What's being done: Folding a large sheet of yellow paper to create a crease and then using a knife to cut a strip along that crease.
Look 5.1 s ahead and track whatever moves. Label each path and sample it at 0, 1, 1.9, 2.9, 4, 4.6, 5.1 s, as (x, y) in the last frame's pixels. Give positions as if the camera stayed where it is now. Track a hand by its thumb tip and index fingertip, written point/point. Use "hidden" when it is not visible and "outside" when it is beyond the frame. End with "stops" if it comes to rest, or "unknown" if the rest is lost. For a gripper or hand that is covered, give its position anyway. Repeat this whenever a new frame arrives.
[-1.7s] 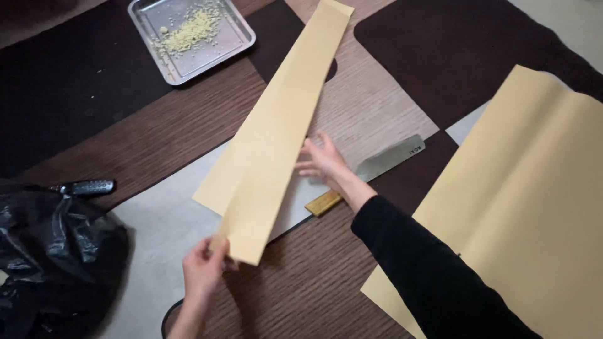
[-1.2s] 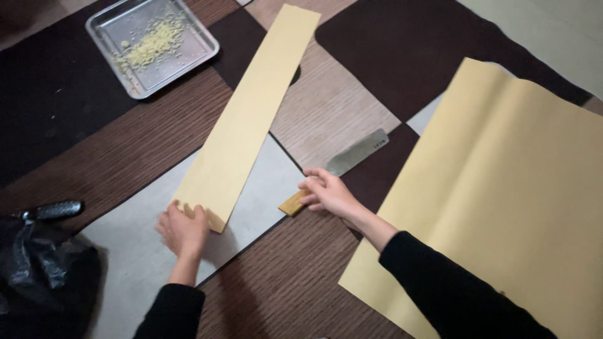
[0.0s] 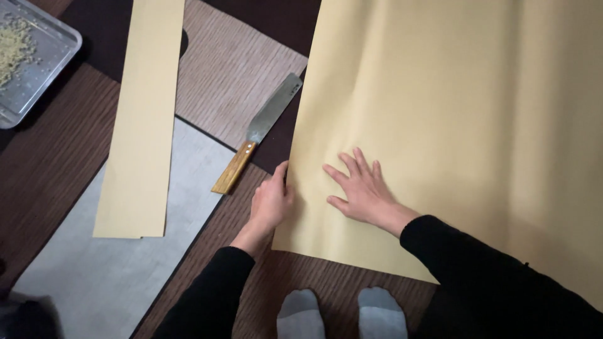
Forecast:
large yellow paper sheet: (452, 132) (417, 141) (430, 164) (412, 186) (408, 194) stops
left hand: (289, 191)/(287, 166) (285, 214)/(284, 183) (313, 221)/(315, 186) (300, 248)/(311, 212) (303, 249)/(315, 217) stops
right hand: (329, 199)/(328, 167) (329, 159)/(326, 134) (333, 182)/(341, 191) (344, 190)/(355, 195) (347, 193)/(358, 198) stops

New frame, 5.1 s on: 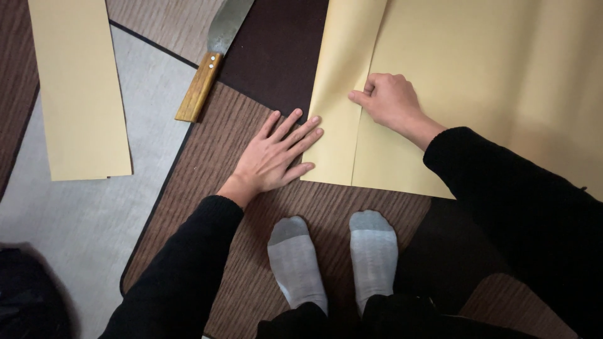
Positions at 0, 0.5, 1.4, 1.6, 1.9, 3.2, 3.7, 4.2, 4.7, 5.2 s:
large yellow paper sheet: (462, 89) (461, 88) (462, 86) (462, 82) (462, 72) (442, 65) (445, 64) (447, 68) (448, 67) (457, 51)
left hand: (313, 166)/(323, 129) (312, 167)/(321, 131) (313, 167)/(319, 130) (313, 167)/(317, 129) (309, 166)/(313, 128) (306, 168)/(309, 130) (305, 167)/(308, 131) (302, 143)/(312, 113) (296, 203)/(310, 177) (295, 156)/(305, 133)
right hand: (354, 96)/(370, 103) (353, 99)/(369, 104) (352, 97)/(369, 103) (353, 96)/(369, 102) (350, 96)/(366, 96) (308, 110)/(300, 89) (309, 103)/(297, 83) stops

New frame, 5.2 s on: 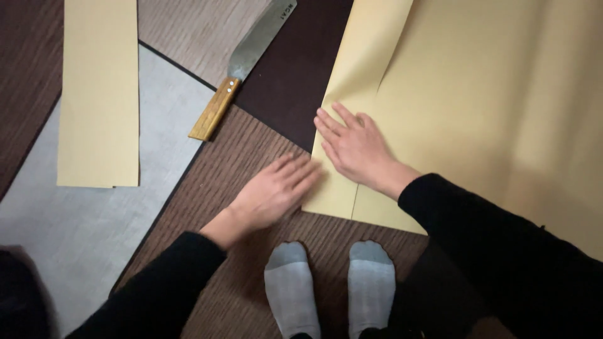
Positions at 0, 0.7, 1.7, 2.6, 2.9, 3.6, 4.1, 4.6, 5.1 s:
large yellow paper sheet: (466, 113) (462, 97) (468, 82) (474, 72) (475, 64) (476, 40) (481, 43) (487, 30) (483, 18)
left hand: (308, 192)/(319, 170) (315, 179)/(321, 145) (316, 174)/(322, 140) (334, 91)/(342, 58) (336, 93)/(341, 55) (333, 95)/(342, 58) (333, 97)/(341, 62) (336, 94)/(344, 58) (334, 92)/(343, 54)
right hand: (324, 143)/(316, 122) (333, 103)/(321, 87) (337, 84)/(326, 62) (339, 41)/(332, 25) (338, 49)/(334, 23) outside (327, 17)/outside outside outside

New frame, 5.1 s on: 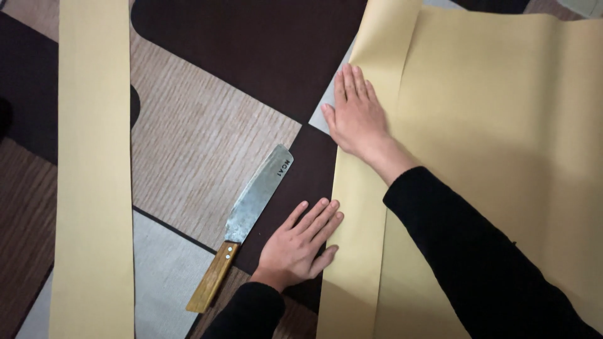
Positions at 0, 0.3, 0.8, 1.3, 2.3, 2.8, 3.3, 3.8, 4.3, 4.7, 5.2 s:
large yellow paper sheet: (471, 181) (472, 182) (474, 179) (480, 177) (474, 170) (470, 184) (465, 200) (464, 212) (461, 222) (459, 227) (452, 234)
left hand: (335, 248)/(339, 210) (334, 246)/(338, 209) (337, 249)/(342, 212) (336, 247)/(341, 210) (336, 245)/(342, 208) (332, 252)/(339, 215) (328, 255)/(329, 224) (327, 250)/(325, 218) outside/(321, 327) (300, 321)/(310, 288) outside
right hand: (326, 104)/(343, 73) (329, 87)/(341, 57) (320, 146)/(341, 111) (335, 76)/(354, 43) (343, 28)/outside (323, 96)/(345, 63) (301, 189)/(320, 155) (295, 214)/(309, 180) (308, 220)/(318, 185) (307, 266)/(312, 225) (304, 269)/(316, 224)

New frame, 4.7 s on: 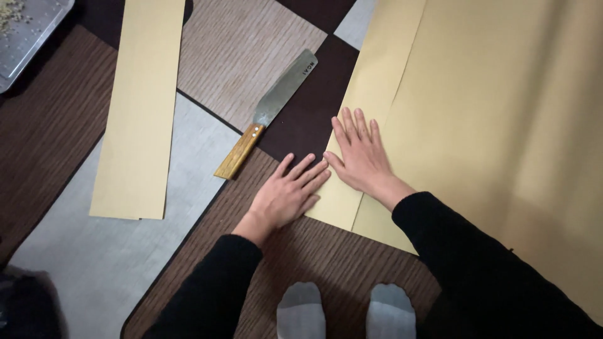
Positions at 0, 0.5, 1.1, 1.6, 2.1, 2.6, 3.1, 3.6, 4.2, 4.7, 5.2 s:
large yellow paper sheet: (476, 137) (466, 141) (448, 163) stops
knife with wooden handle: (266, 114) (266, 114) (266, 117) (262, 198) (262, 263) (295, 289) (296, 285) (289, 273) (285, 276) (285, 275) (286, 265)
left hand: (316, 197)/(328, 170) (305, 243)/(313, 216) (251, 158)/(248, 126) (260, 227)/(246, 205) (253, 296)/(243, 274) (283, 316)/(276, 292) (287, 314)/(277, 291) (288, 301)/(274, 283) (283, 307)/(269, 288) (283, 305)/(269, 285) (285, 294)/(270, 275)
right hand: (326, 153)/(335, 118) (324, 154)/(339, 118) (321, 160)/(341, 121) (324, 161)/(339, 125) (329, 160)/(345, 130) (330, 163)/(344, 128) (331, 165)/(344, 129) stops

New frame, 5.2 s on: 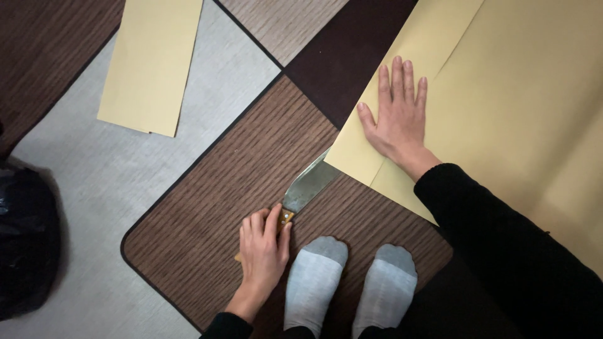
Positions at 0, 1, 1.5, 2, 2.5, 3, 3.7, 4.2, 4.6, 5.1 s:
knife with wooden handle: (295, 198) (298, 181) (298, 185) (298, 189) (300, 183) (302, 182) (307, 173) (308, 165) (311, 158) (311, 158)
left hand: (288, 225)/(277, 205) (290, 206)/(280, 185) (289, 210)/(279, 189) (289, 213)/(279, 191) (291, 208)/(282, 186) (293, 207)/(284, 185) (297, 197)/(288, 175) (299, 188)/(290, 165) (301, 182)/(293, 158) (302, 181)/(293, 158)
right hand: (363, 105)/(387, 65) (366, 100)/(389, 62) (364, 113)/(386, 72) (379, 74)/(396, 49) (391, 61)/(413, 26) (393, 57)/(420, 13) (395, 56)/(420, 14) (401, 54)/(422, 14) stops

